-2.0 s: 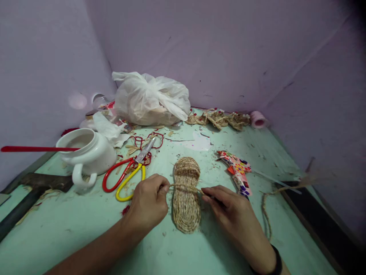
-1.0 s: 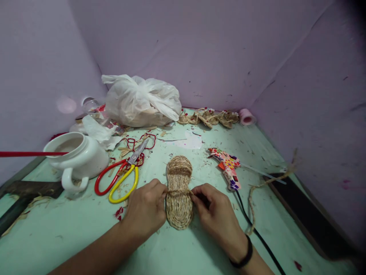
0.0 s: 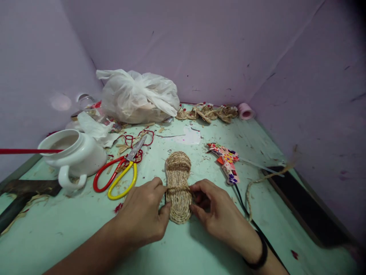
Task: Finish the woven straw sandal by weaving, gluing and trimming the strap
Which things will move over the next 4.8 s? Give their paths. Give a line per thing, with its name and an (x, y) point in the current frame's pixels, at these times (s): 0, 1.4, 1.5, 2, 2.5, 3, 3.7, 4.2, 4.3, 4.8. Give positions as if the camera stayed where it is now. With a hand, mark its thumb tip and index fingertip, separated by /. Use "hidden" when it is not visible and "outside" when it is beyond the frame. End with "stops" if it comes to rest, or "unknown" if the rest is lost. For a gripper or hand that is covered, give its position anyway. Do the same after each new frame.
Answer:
woven straw sandal: (178, 188) (179, 188) (179, 188) (179, 187) (179, 187) (176, 188) (177, 189) (177, 177) (181, 185) (167, 222)
long twisted straw cord: (250, 218) (249, 215) (249, 215) (249, 214) (249, 215) (245, 190) (244, 200) (248, 184) (269, 163) (246, 205)
left hand: (166, 203)/(168, 199) (164, 204)/(168, 198) (164, 204)/(168, 198) (164, 203)/(167, 196) (164, 195)/(166, 198) (161, 199)/(167, 204) (164, 197)/(161, 207) (159, 179)/(161, 182) (155, 176)/(160, 180) (166, 185)/(164, 181)
right hand: (195, 207)/(190, 197) (196, 208)/(190, 195) (195, 207)/(190, 195) (196, 208)/(190, 195) (195, 207)/(190, 196) (191, 197)/(181, 189) (194, 180)/(194, 186) (197, 189)/(198, 194) (214, 170)/(213, 171) (171, 193)/(170, 196)

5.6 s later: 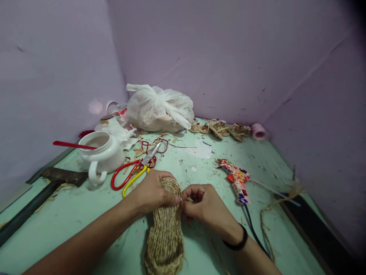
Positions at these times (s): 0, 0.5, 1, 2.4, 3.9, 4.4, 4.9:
woven straw sandal: (166, 228) (168, 235) (171, 237) (188, 207) (189, 210) (190, 223) (189, 225)
long twisted straw cord: (267, 241) (272, 245) (273, 248) (272, 236) (273, 249) (277, 253) (274, 253)
left hand: (180, 201)/(178, 193) (180, 204)/(179, 201) (180, 207)/(184, 206) (179, 182)/(176, 181) (181, 198)/(179, 203) (180, 213)/(185, 226) (178, 218)/(175, 224)
right hand: (182, 207)/(182, 206) (185, 210)/(183, 207) (186, 209)/(186, 208) (200, 189)/(192, 190) (185, 203)/(181, 201) (186, 218)/(186, 214) (188, 222)/(186, 218)

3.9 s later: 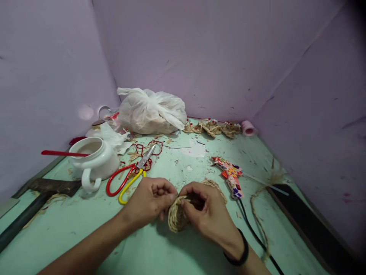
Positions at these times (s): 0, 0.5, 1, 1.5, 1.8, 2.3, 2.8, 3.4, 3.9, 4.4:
woven straw sandal: (186, 209) (187, 222) (186, 223) (195, 206) (195, 207) (194, 210) (194, 210) (194, 211) (188, 199) (196, 198)
long twisted straw cord: (264, 237) (268, 240) (265, 241) (267, 241) (268, 241) (268, 242) (269, 244) (271, 244) (260, 233) (257, 244)
left hand: (178, 197)/(176, 204) (177, 213)/(183, 226) (176, 218)/(173, 224) (178, 207)/(174, 210) (176, 209)/(174, 213) (182, 206)/(179, 209) (172, 210)/(175, 217) (182, 206)/(177, 213) (177, 188)/(172, 197) (183, 196)/(173, 208)
right hand: (182, 202)/(178, 201) (183, 217)/(183, 213) (185, 221)/(184, 217) (184, 205)/(182, 205) (184, 208)/(180, 205) (185, 213)/(184, 214) (186, 216)/(182, 214) (186, 214)/(182, 206) (201, 199)/(198, 195) (189, 205)/(185, 198)

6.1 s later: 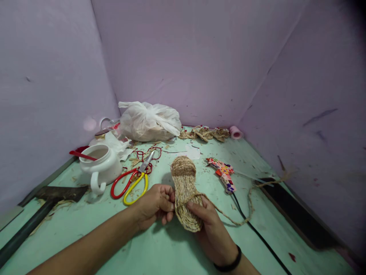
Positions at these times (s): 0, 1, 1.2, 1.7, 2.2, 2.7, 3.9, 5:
woven straw sandal: (186, 192) (191, 189) (188, 190) (188, 190) (187, 190) (178, 183) (180, 189) (178, 189)
long twisted straw cord: (246, 222) (249, 224) (249, 220) (246, 222) (245, 218) (204, 199) (232, 203) (256, 233)
left hand: (176, 211)/(174, 202) (178, 204)/(177, 202) (178, 206)/(182, 204) (176, 203)/(181, 195) (180, 198)/(176, 205) (171, 189)/(167, 194) (175, 193)/(174, 201) (163, 207)/(172, 194)
right hand: (186, 202)/(184, 197) (188, 197)/(187, 193) (186, 197)/(184, 191) (186, 196)/(184, 191) (185, 197)/(182, 189) (205, 193)/(201, 199) (190, 204)/(195, 204) (192, 202)/(189, 201)

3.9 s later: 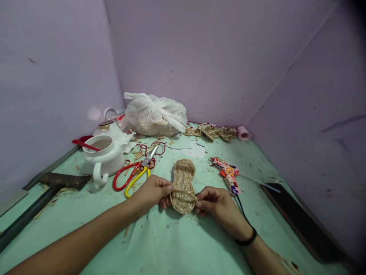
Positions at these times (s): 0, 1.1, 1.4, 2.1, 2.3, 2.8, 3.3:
long twisted straw cord: (237, 206) (260, 239) (265, 243) (271, 248) (278, 262) (282, 258) (212, 205)
left hand: (177, 191)/(176, 198) (164, 202)/(174, 191) (163, 202)/(174, 191) (174, 197)/(173, 186) (172, 194)/(173, 177) (167, 180)/(169, 177) (137, 182)/(140, 177)
right hand: (193, 204)/(197, 203) (194, 200)/(191, 199) (194, 200)/(191, 199) (192, 198)/(191, 199) (196, 200)/(191, 197) (207, 205)/(204, 200) (224, 210)/(219, 212)

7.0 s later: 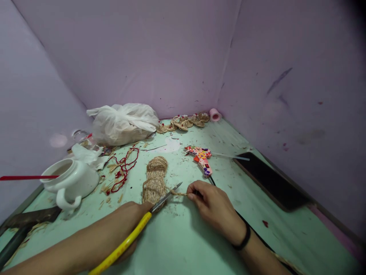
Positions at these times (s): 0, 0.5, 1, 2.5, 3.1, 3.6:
woven straw sandal: (156, 183) (156, 183) (156, 183) (154, 188) (152, 190) (157, 196)
long twisted straw cord: (188, 195) (192, 124) (224, 138) stops
scissors with red and yellow handles: (140, 225) (96, 199) (115, 171) (113, 178) stops
left hand: (141, 233)/(151, 230) (113, 196)/(112, 184) (125, 179)/(130, 172) (166, 189)/(173, 193) (166, 192)/(170, 197) (159, 185)/(164, 189)
right hand: (191, 196)/(189, 199) (192, 125)/(190, 128) (186, 184)/(185, 191) (172, 202)/(169, 190) (173, 191)/(176, 199) (169, 195)/(174, 203)

